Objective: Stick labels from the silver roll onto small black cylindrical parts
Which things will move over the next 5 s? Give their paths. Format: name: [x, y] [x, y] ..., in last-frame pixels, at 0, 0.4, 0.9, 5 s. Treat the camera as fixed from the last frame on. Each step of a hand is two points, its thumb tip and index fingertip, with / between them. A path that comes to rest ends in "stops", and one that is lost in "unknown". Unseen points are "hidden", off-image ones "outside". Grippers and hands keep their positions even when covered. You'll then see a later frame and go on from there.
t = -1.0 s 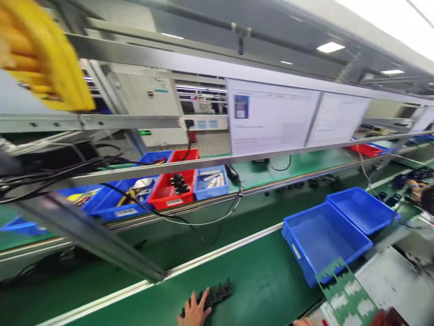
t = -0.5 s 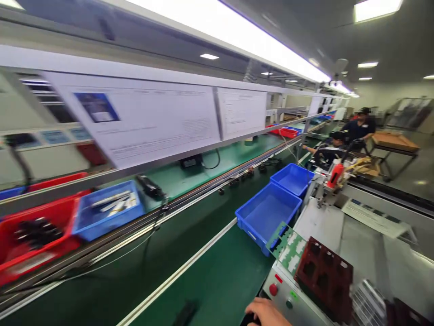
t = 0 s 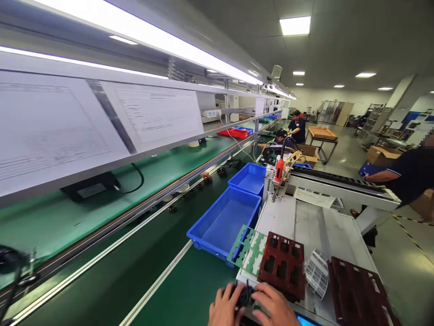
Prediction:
small black plastic parts: [243, 294] [288, 277] [299, 252] [295, 251]
left hand: [235, 312]/[243, 286] [280, 281]/[288, 265] [276, 278]/[290, 253] [232, 234]/[232, 238]
right hand: [257, 319]/[248, 299] [297, 289]/[290, 270] [301, 257]/[298, 249] [269, 269]/[267, 264]

